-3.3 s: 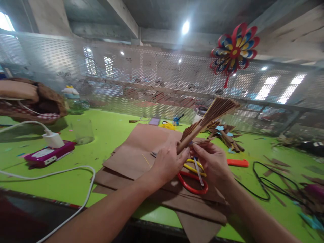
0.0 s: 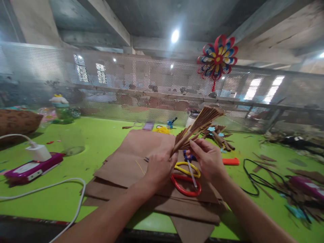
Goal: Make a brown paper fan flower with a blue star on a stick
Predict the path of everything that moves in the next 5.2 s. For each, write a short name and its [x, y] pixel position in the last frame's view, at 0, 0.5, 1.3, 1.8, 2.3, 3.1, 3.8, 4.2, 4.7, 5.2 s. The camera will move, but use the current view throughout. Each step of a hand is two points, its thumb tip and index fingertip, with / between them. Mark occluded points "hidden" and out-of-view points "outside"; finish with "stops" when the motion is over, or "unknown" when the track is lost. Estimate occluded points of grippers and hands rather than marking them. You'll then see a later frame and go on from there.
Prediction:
brown pleated paper fan on a stick: [191, 131] [190, 131] [188, 129] [184, 128] [180, 127] [187, 128] [189, 129] [175, 122] [162, 118] [160, 119]
left hand: [176, 153]/[174, 151] [176, 153]/[174, 152] [175, 152]/[174, 149] [172, 150]/[172, 147] [173, 151]/[174, 148] [178, 152]/[179, 151] [175, 151]/[180, 156] [171, 144]/[172, 150] [163, 138]/[162, 143] [163, 140]/[164, 144]
right hand: [192, 145]/[189, 144] [191, 143]/[189, 144] [194, 142]/[189, 144] [187, 147]/[183, 152] [184, 149]/[181, 156] [184, 150]/[183, 150] [186, 149]/[187, 153] [181, 153]/[181, 155] [177, 155]/[177, 165] [176, 157]/[176, 160]

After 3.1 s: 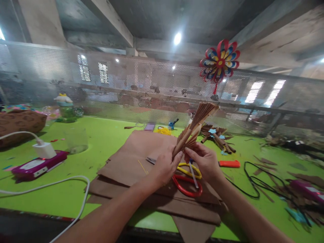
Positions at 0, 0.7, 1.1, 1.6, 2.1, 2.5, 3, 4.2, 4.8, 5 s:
brown pleated paper fan on a stick: [190, 130] [192, 130] [179, 123] [165, 119] [163, 120] [162, 124] [162, 126] [143, 121] [115, 133] [114, 141]
left hand: [181, 153]/[181, 152] [178, 151]/[183, 157] [175, 144]/[175, 150] [166, 138]/[165, 143] [166, 141]/[167, 145] [165, 140]/[166, 145] [166, 138]/[166, 143] [150, 133]/[147, 134] [113, 142]/[110, 147] [115, 149]/[110, 152]
right hand: [187, 150]/[186, 150] [189, 149]/[190, 153] [183, 153]/[183, 155] [180, 156]/[179, 166] [179, 157]/[178, 160] [184, 154]/[183, 159] [207, 138]/[205, 143] [193, 148]/[191, 151] [192, 151]/[190, 153] [192, 151]/[190, 154]

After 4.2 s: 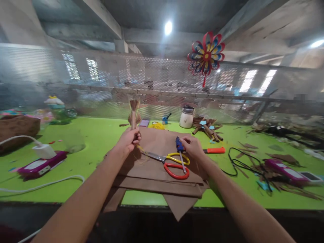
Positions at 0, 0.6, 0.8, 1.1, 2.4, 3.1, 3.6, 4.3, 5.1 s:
brown pleated paper fan on a stick: [134, 119] [109, 132] [109, 139] hidden [106, 145] stops
small light blue paper: hidden hidden hidden hidden hidden [115, 185] [120, 185] [95, 189] [138, 143]
left hand: [141, 130]/[138, 131] [107, 141]/[105, 145] [110, 147]/[106, 150] unknown
right hand: [181, 140]/[179, 143] [180, 142]/[179, 145] [180, 143]/[179, 145] [179, 143]/[178, 146] [142, 184]/[142, 183] [149, 176]/[144, 174] [150, 176]/[144, 173] [148, 179]/[143, 176] [141, 196]/[140, 191]

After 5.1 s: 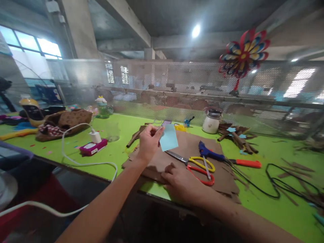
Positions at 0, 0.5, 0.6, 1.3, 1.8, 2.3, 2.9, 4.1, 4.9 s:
small light blue paper: [169, 138] [172, 140] [168, 139] [114, 161] [106, 171] [110, 171] [129, 175] [127, 173] [139, 172]
left hand: [163, 127]/[158, 133] [170, 130]/[165, 134] [165, 131]/[161, 135] [103, 158]/[100, 162] [96, 168]/[93, 173] [99, 168]/[97, 172] [125, 165]/[119, 177] [118, 168]/[121, 165] [133, 161]/[133, 160]
right hand: [165, 186]/[165, 182] [176, 165]/[174, 167] [168, 175]/[166, 167] [138, 189]/[136, 187] [138, 183]/[137, 183] [147, 174]/[143, 170] [150, 162]/[152, 165] unknown

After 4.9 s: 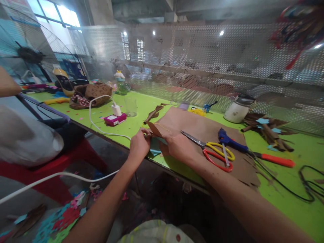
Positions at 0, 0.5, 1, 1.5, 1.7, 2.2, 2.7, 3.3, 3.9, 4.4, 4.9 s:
small light blue paper: [154, 146] [160, 144] [119, 124] [189, 107] [196, 118] [208, 131] [219, 124] [216, 124] [215, 124] [213, 123] [215, 121]
left hand: [149, 135]/[149, 135] [151, 139]/[148, 134] [117, 120]/[109, 113] [183, 106]/[179, 98] [193, 117]/[191, 115] [208, 131]/[205, 131] [222, 123]/[217, 124] [220, 126]/[217, 126] [219, 128]/[215, 125] [216, 128]/[214, 128] [216, 126]/[214, 128]
right hand: [164, 147]/[162, 140] [162, 151]/[162, 141] [164, 152]/[162, 147] unknown

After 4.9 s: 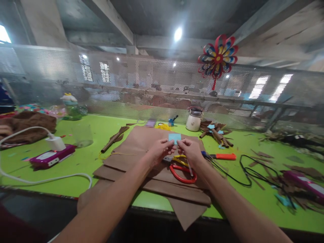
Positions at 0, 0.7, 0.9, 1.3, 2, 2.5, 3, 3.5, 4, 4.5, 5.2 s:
small light blue paper: [175, 138] [174, 139] [176, 141] [175, 139] [177, 144] [177, 143] [177, 143] [178, 143] [177, 141] [181, 146] [181, 145]
left hand: [176, 142]/[176, 144] [176, 142]/[176, 144] [177, 144]/[178, 146] [174, 142]/[174, 144] [181, 148]/[181, 150] [181, 148]/[181, 150] [180, 148]/[180, 150] [180, 148]/[180, 150] [177, 146]/[177, 149] [178, 152]/[178, 153] [183, 150]/[183, 154]
right hand: [177, 141]/[180, 146] [183, 147]/[176, 135] [183, 147]/[177, 141] [177, 147]/[175, 145] [178, 146]/[180, 147] [178, 145]/[180, 144] [177, 145]/[179, 145] [178, 144]/[180, 148] [183, 139]/[182, 142] [184, 151]/[181, 151] [183, 146]/[183, 145]

